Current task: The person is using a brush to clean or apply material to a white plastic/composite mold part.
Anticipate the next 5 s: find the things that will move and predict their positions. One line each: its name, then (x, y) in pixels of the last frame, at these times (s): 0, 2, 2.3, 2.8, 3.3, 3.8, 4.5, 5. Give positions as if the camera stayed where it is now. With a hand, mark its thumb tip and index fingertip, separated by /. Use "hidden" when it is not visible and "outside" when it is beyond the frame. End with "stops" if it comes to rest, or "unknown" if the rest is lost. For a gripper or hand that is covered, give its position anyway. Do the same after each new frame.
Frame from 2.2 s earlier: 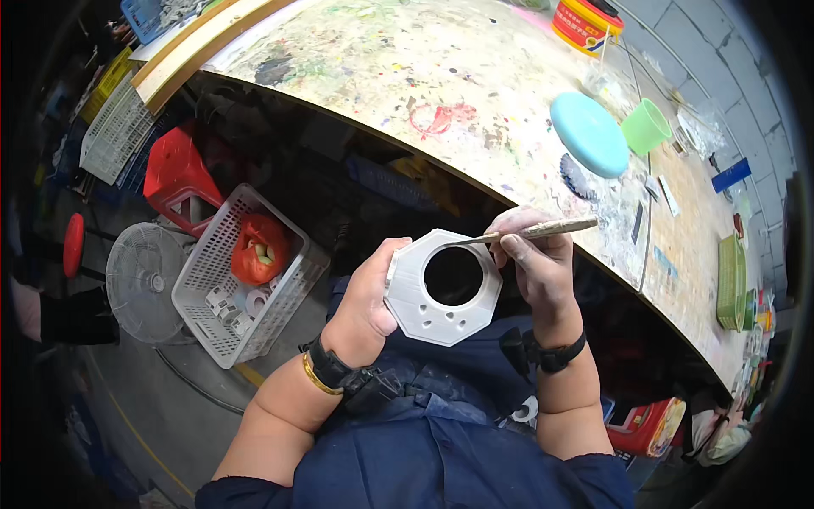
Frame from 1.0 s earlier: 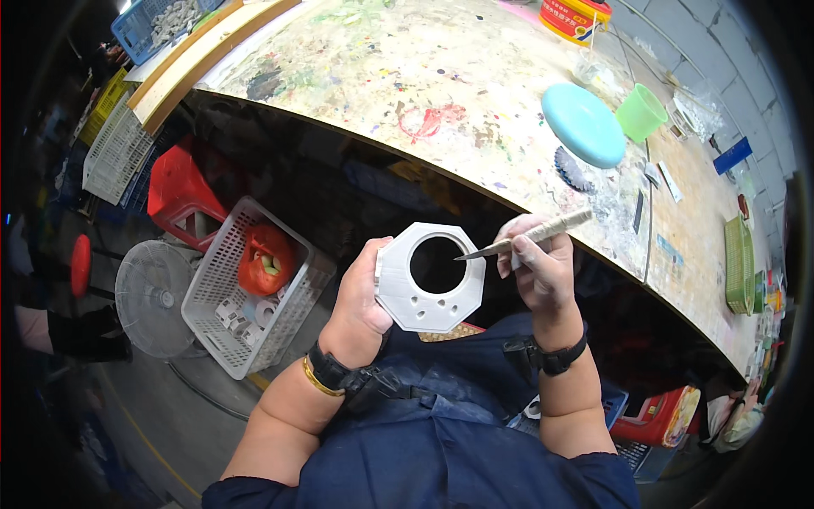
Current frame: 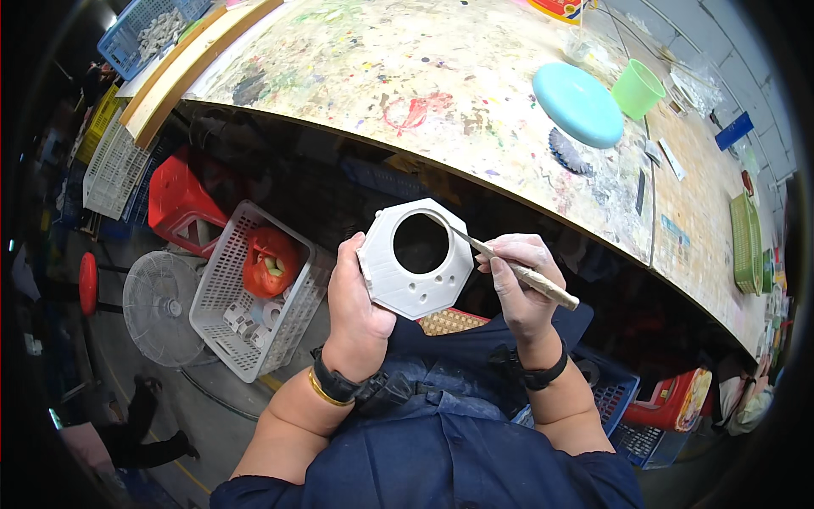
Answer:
white octagonal plastic part: (415, 258) (430, 269) (425, 267) stops
knife with wrapped handle: (515, 268) (521, 321) (509, 330) (519, 324) (506, 325) (497, 330) (502, 328) (493, 324)
left hand: (383, 248)/(385, 225) (398, 308)/(402, 214) (397, 277)/(403, 225) (385, 205)/(393, 222) (387, 202)/(400, 220) (385, 205)/(393, 221) (383, 202)/(387, 217) (383, 209)/(385, 225)
right hand: (493, 259)/(498, 251) (508, 330)/(500, 324) (495, 337)/(488, 331) (505, 333)/(496, 326) (491, 334)/(482, 327) (479, 337)/(475, 330) (484, 332)/(480, 325) (480, 327)/(475, 321)

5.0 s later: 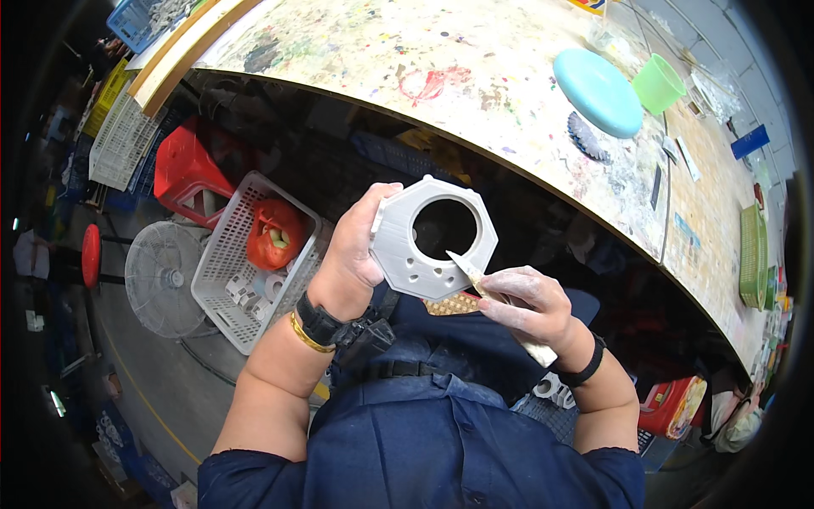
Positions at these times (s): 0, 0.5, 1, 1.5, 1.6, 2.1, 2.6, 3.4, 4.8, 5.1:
white octagonal plastic part: (434, 238) (430, 237) (430, 229) (426, 229) (427, 228) (430, 222) (423, 222) (414, 215) (431, 250) (436, 256)
knife with wrapped handle: (501, 307) (519, 306) (505, 313) (495, 306) (489, 303) (520, 274) (491, 268) (570, 263) (470, 333) (478, 337)
left hand: (392, 179)/(394, 195) (396, 173)/(400, 188) (383, 179)/(401, 185) (382, 175)/(393, 184) (378, 177)/(387, 187) (378, 171)/(388, 189) (365, 192)/(379, 209) (366, 184)/(375, 206) (392, 218)/(412, 204) (388, 224)/(407, 209)
right hand: (486, 309)/(482, 302) (500, 309)/(499, 307) (482, 309)/(480, 300) (476, 310)/(473, 303) (474, 306)/(471, 301) (493, 268)/(501, 262) (469, 259)/(466, 246) (553, 256)/(548, 242) (455, 304)/(450, 293) (455, 312)/(457, 301)

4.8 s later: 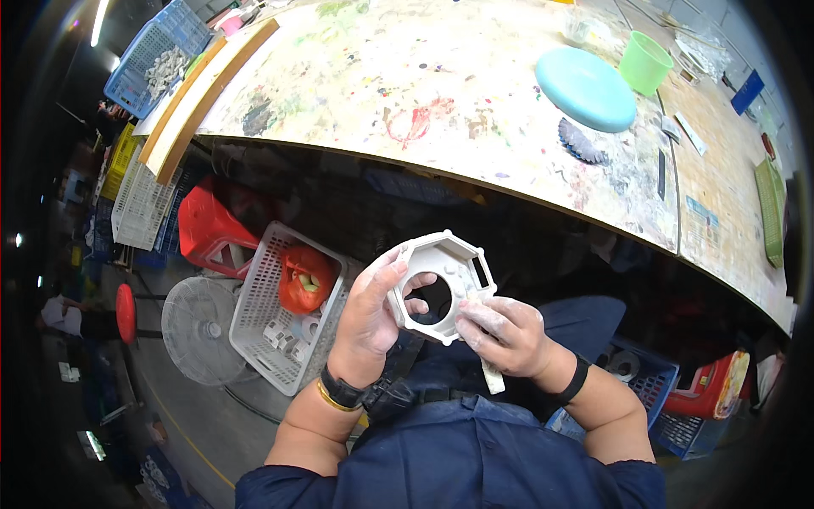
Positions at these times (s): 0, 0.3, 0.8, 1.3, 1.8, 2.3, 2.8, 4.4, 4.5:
white octagonal plastic part: (441, 286) (446, 291) (435, 280) (453, 261) (458, 283) (476, 336) (480, 353) (500, 126) (500, 120)
knife with wrapped handle: (487, 359) (495, 363) (652, 261) (668, 198) (667, 190) stops
folded gray sandpaper: (670, 129) (670, 129) (670, 129) (670, 129) (677, 133) (571, 299) (552, 328) (719, 210) (715, 206)
left hand: (399, 263)/(419, 244) (396, 269)/(415, 250) (393, 254)/(403, 244) (438, 281)/(403, 207) (429, 268)/(421, 220) (471, 313)/(485, 278) (485, 331)/(499, 305) (480, 172)/(495, 132) (480, 166)/(496, 126)
right hand: (472, 333)/(464, 324) (471, 341)/(469, 332) (638, 224)/(636, 208) (683, 197)/(672, 174) (692, 185)/(690, 161) (561, 294)/(561, 288) (536, 326)/(534, 319) (696, 207)/(696, 198) (696, 206)/(698, 197)

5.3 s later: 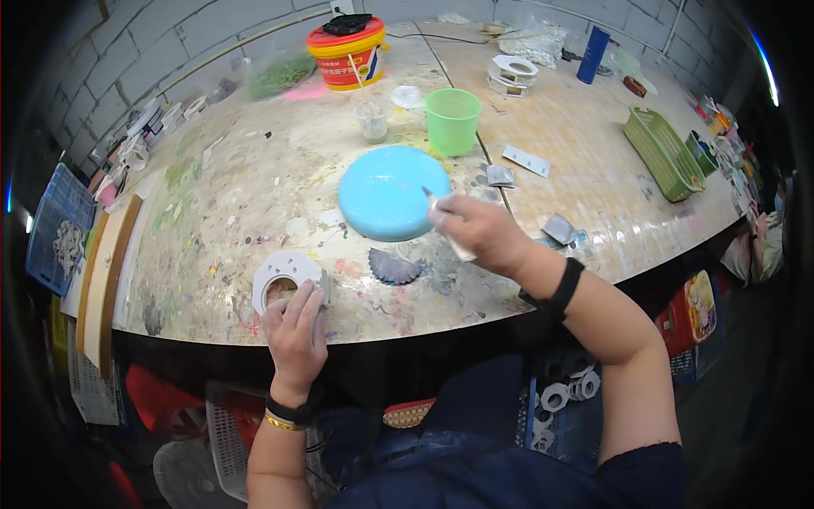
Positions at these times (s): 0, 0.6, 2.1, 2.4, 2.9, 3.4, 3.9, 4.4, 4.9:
white octagonal plastic part: (289, 284) (289, 287) (301, 310) stops
knife with wrapped handle: (448, 224) (456, 270) (452, 95) (441, 104) (416, 115) (424, 95) (436, 107) (509, 117) (512, 121)
small clear plastic cup: (373, 122) (373, 122) (369, 127) (371, 127) (373, 142) (380, 144) (374, 174) (382, 177) (376, 181)
thin wooden stirring stick: (360, 87) (360, 87) (362, 91) (364, 93) (378, 113) (387, 112) (394, 133) (439, 135) (439, 142)
left hand: (314, 317)/(319, 291) (315, 322)/(319, 296) (378, 141)/(364, 118) (370, 148)/(363, 124) (372, 158)/(373, 136) (374, 162)/(378, 135) (364, 194)/(374, 167) (372, 201)/(381, 181) (366, 205)/(375, 187)
right hand: (454, 234)/(442, 227) (439, 270)/(447, 257) (445, 87)/(443, 89) (436, 94)/(431, 97) (408, 106)/(406, 110) (384, 107)/(385, 96) (391, 107)/(400, 120) (466, 97)/(465, 112) (476, 95)/(475, 113)

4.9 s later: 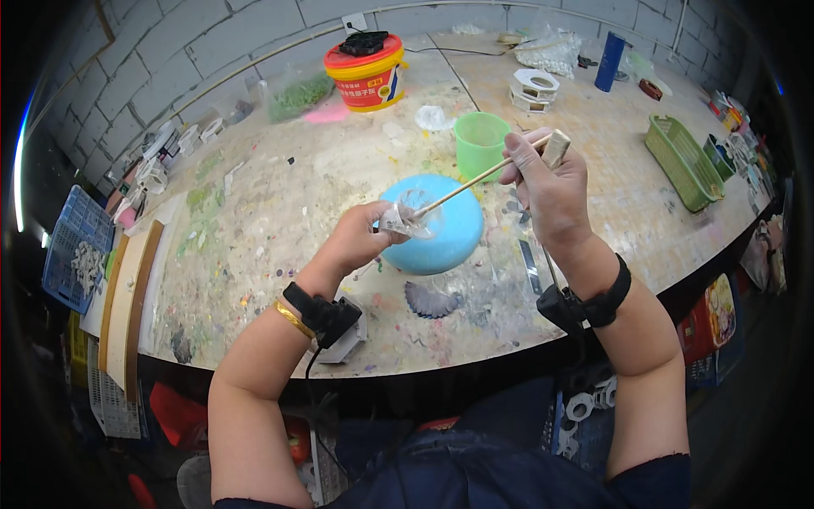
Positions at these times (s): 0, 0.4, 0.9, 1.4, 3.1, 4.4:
knife with wrapped handle: (551, 159) (554, 163) (573, 164) (530, 191) hidden (648, 244)
small clear plastic cup: (412, 215) (409, 212) (389, 213) (389, 213) (386, 225) (339, 162)
thin wooden stirring stick: (477, 179) (481, 186) (500, 178) (484, 213) hidden hidden
left hand: (402, 237)/(410, 218) (400, 238)/(410, 218) (387, 234)/(394, 220) (387, 235)/(392, 224) (399, 242)/(404, 223) (370, 128)/(377, 121)
right hand: (516, 134)/(515, 152) (518, 142)/(518, 160) (544, 136)/(541, 155) (499, 181)/(503, 192) (475, 167)/(473, 172) (647, 212)/(636, 233)

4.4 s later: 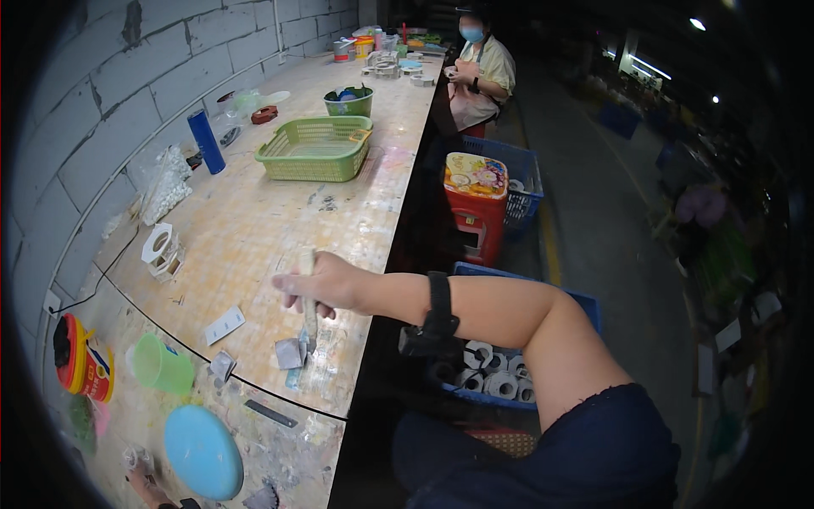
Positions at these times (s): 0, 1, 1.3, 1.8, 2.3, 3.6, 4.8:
knife with wrapped handle: (308, 298) (314, 292) (320, 305) (279, 384) (233, 297) (188, 470) (153, 328)
left hand: (119, 421)/(117, 408) (135, 421)/(135, 409) (144, 436)/(145, 423) outside outside outside outside
right hand: (274, 285)/(291, 302) (300, 300)/(307, 299) (302, 293)/(307, 306) (283, 392)/(267, 382) (227, 289)/(222, 284) (163, 460)/(171, 454) (148, 332)/(152, 321)

